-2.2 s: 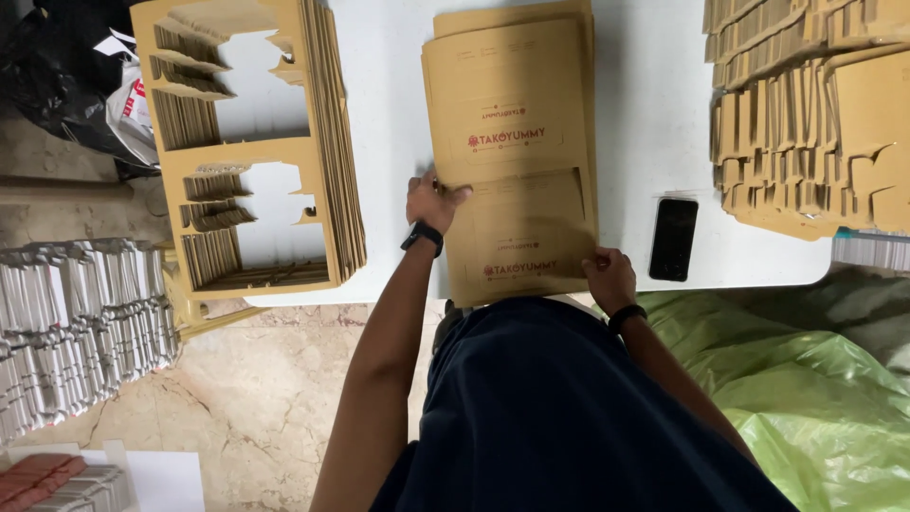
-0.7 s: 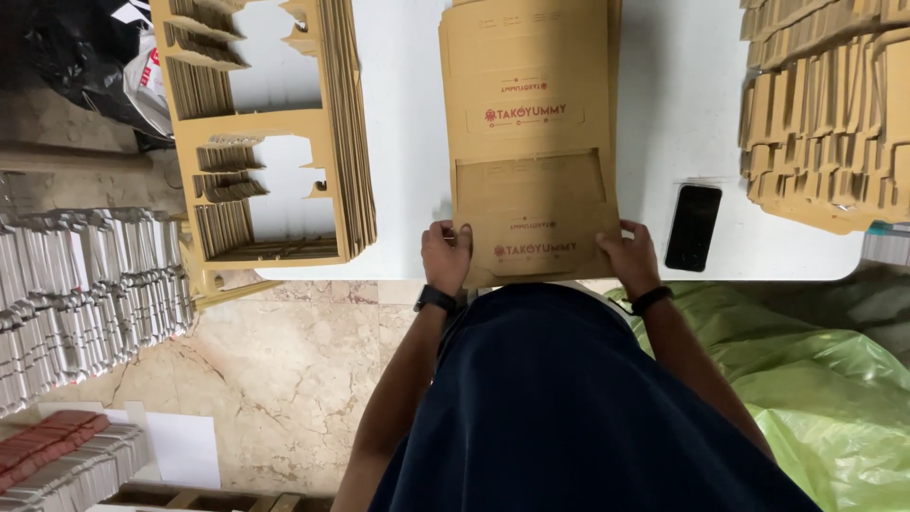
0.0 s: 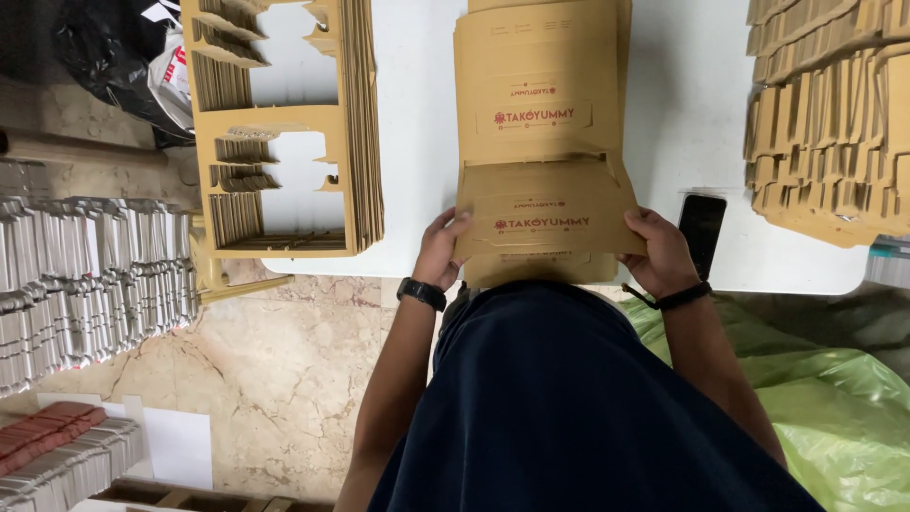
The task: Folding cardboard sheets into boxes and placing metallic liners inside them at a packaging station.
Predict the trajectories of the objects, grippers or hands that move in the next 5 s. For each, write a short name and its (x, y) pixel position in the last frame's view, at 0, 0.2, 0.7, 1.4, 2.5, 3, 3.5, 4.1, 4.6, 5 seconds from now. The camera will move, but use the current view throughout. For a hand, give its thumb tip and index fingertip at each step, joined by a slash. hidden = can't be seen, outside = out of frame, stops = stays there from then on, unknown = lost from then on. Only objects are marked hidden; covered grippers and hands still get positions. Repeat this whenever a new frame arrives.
bunch of printed brown cardboard sheets with foil backing: (540, 149) (537, 143) (541, 165) (548, 151) (537, 161) (536, 159) (533, 159) (538, 143) (532, 125) (538, 129)
left hand: (469, 213)/(458, 208) (475, 207)/(469, 190) (485, 244)/(481, 237) (478, 194)/(480, 174) (478, 258)/(472, 252) (480, 259)/(469, 262) (476, 225)/(468, 215) (470, 160)/(473, 163) (480, 136)/(487, 120) (480, 180)/(480, 157)
right hand: (626, 210)/(625, 211) (634, 213)/(632, 209) (600, 246)/(606, 243) (645, 194)/(658, 194) (584, 241)/(595, 232) (592, 252)/(614, 241) (599, 225)/(617, 225) (639, 178)/(643, 164) (678, 179)/(644, 192) (678, 168)/(626, 185)

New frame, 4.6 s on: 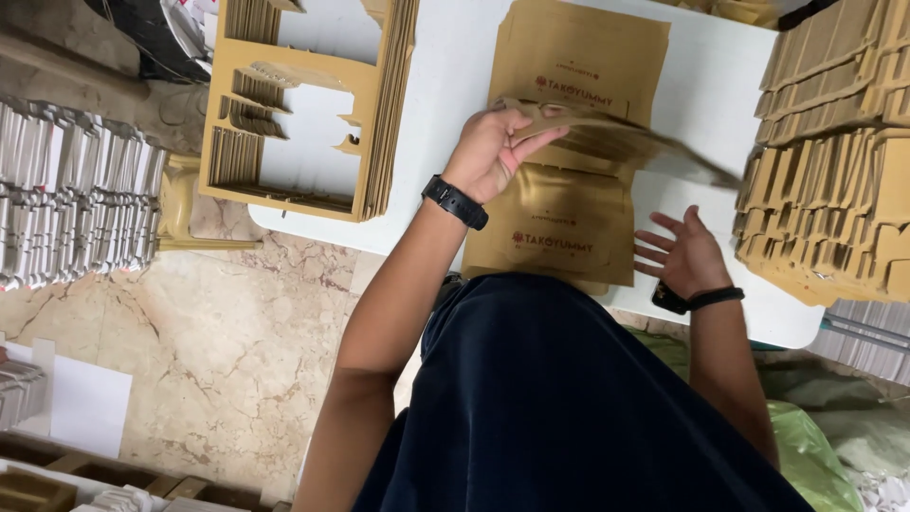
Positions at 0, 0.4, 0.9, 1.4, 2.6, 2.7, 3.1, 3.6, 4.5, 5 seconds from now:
bunch of printed brown cardboard sheets with foil backing: (583, 121) (578, 131) (560, 158) (559, 158) (563, 160) (572, 149) (601, 165) (554, 177) (557, 174) (563, 169)
left hand: (531, 120)/(538, 108) (519, 165)/(519, 145) (495, 229)/(484, 217) (498, 236)/(477, 225) (522, 188)/(498, 181) (536, 152)/(506, 142) (528, 191)/(519, 151) (504, 300)/(471, 229) (470, 262)/(462, 252) (507, 229)/(505, 227)
right hand: (693, 208)/(655, 216) (696, 197)/(643, 205) (612, 251)/(610, 239) (603, 257)/(605, 249) (627, 229)/(619, 239) (656, 217)/(654, 224) (682, 244)/(695, 217) (575, 305)/(622, 259) (597, 280)/(614, 262) (629, 268)/(629, 258)

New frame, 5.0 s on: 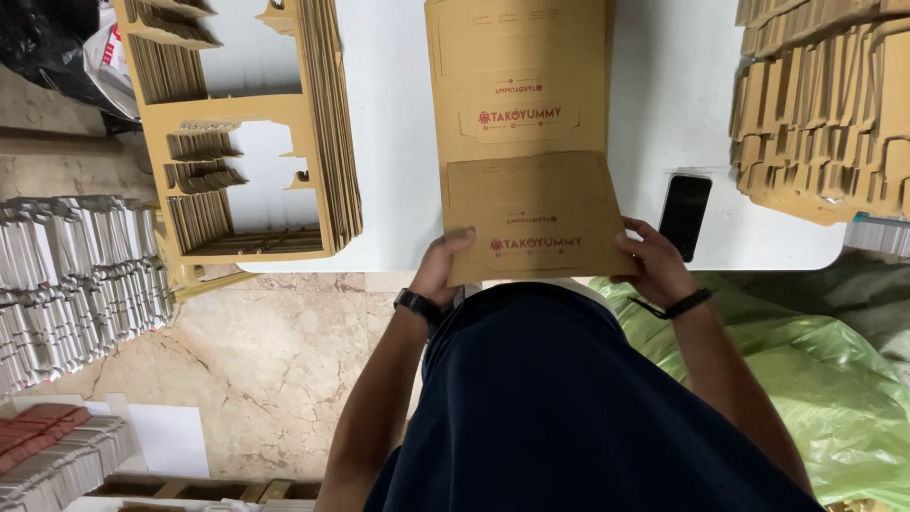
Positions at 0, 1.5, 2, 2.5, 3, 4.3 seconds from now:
bunch of printed brown cardboard sheets with foil backing: (525, 149) (523, 121) (523, 152) (520, 156) (517, 146) (530, 191)
left hand: (478, 231)/(479, 224) (453, 142)/(452, 138) (453, 170)/(454, 175) (468, 178)/(462, 171) (475, 175)/(464, 158) (462, 245)/(471, 225)
right hand: (617, 237)/(617, 222) (578, 135)/(581, 133) (583, 155)/(580, 148) (597, 146)/(596, 147) (592, 139)/(594, 141) (609, 209)/(601, 200)

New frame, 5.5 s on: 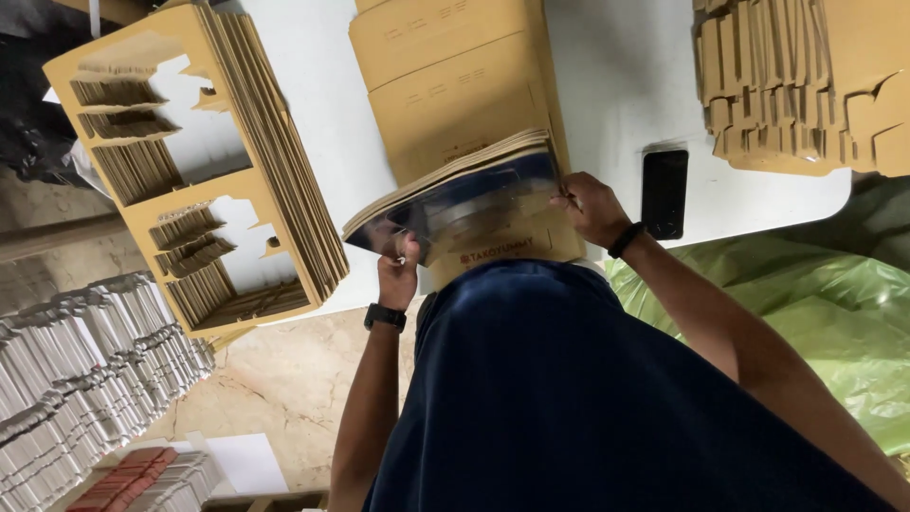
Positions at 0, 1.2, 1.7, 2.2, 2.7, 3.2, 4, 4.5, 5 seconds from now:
bunch of printed brown cardboard sheets with foil backing: (462, 178) (464, 186) (477, 210) (483, 225) (469, 181) (477, 181) (472, 186) (478, 191) (472, 180)
left hand: (414, 242)/(415, 238) (416, 243)/(410, 235) (426, 270)/(421, 263) (404, 280)/(414, 310) (420, 268)/(414, 240) (451, 294)/(439, 288) (446, 279)/(439, 286) (458, 296)/(457, 304) (430, 251)/(430, 275)
right hand: (550, 197)/(563, 197) (555, 207)/(557, 199) (564, 217)/(580, 197) (566, 241)/(572, 216) (556, 195)/(563, 165) (551, 200)/(570, 176) (452, 292)/(468, 294) (470, 283)/(480, 287) (442, 246)/(455, 263)

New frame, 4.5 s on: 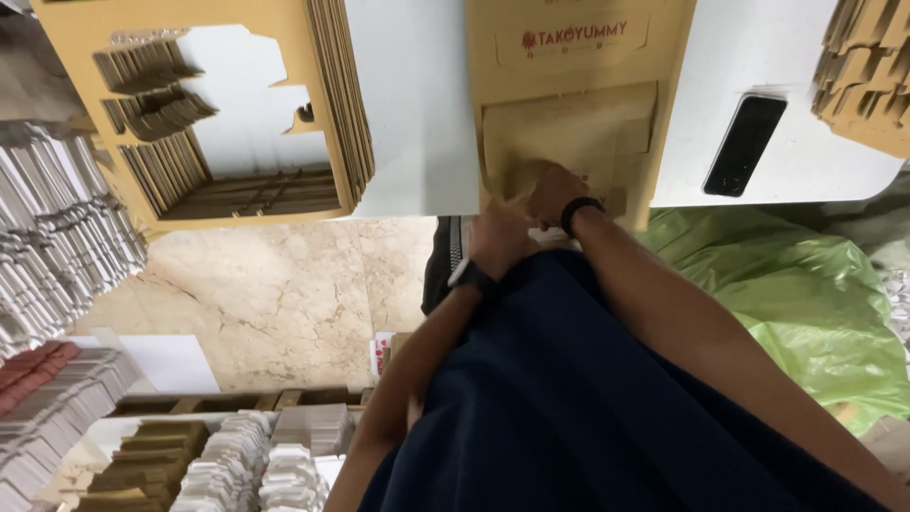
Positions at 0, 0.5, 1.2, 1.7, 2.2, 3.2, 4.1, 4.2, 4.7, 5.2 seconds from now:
bunch of printed brown cardboard sheets with foil backing: (572, 100) (578, 84) (572, 86) (567, 94) (585, 80) (578, 73) (580, 78) (575, 76) (576, 80) (570, 58)
left hand: (524, 223)/(518, 231) (502, 164)/(492, 193) (495, 170)/(492, 193) (547, 156)/(525, 196) (548, 199)/(502, 183) (643, 126)/(612, 56) (630, 193)/(650, 93) (628, 184)/(656, 90) (614, 183)/(633, 94) (642, 166)/(587, 93)
right hand: (527, 209)/(538, 215) (518, 162)/(526, 184) (507, 189)/(527, 198) (518, 193)/(529, 177) (528, 182)/(526, 188) (620, 180)/(619, 184) (633, 162)/(613, 168) (621, 166)/(613, 176) (641, 178)/(639, 186) (655, 138)/(653, 144)

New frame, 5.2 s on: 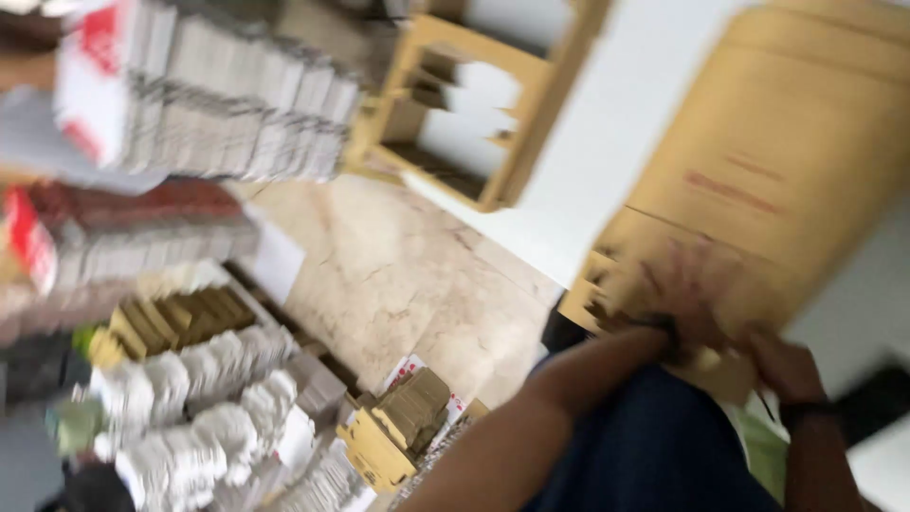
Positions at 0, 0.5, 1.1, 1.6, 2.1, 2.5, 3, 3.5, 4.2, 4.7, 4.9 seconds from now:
bunch of printed brown cardboard sheets with foil backing: (704, 228) (702, 211) (692, 223) (695, 220) (722, 226) (740, 215) (753, 213) (877, 239) outside (735, 234) (712, 220)
die-cut Takoyummy box blanks: hidden hidden hidden hidden (704, 284) (704, 346) outside outside stops
left hand: (722, 355)/(703, 261) (721, 285)/(735, 250) (712, 316)/(727, 248) (693, 316)/(709, 277) (689, 319)/(692, 303) (706, 291)/(700, 279) (674, 322)/(665, 319) (751, 293)/(734, 286) unknown
right hand: (745, 333)/(742, 342) (722, 321)/(719, 315) (732, 306)/(727, 324) (763, 301)/(744, 316) (664, 358)/(654, 358) (732, 368)/(746, 369) outside outside (700, 348)/(739, 324) (729, 339)/(733, 315) (695, 308)/(710, 307)

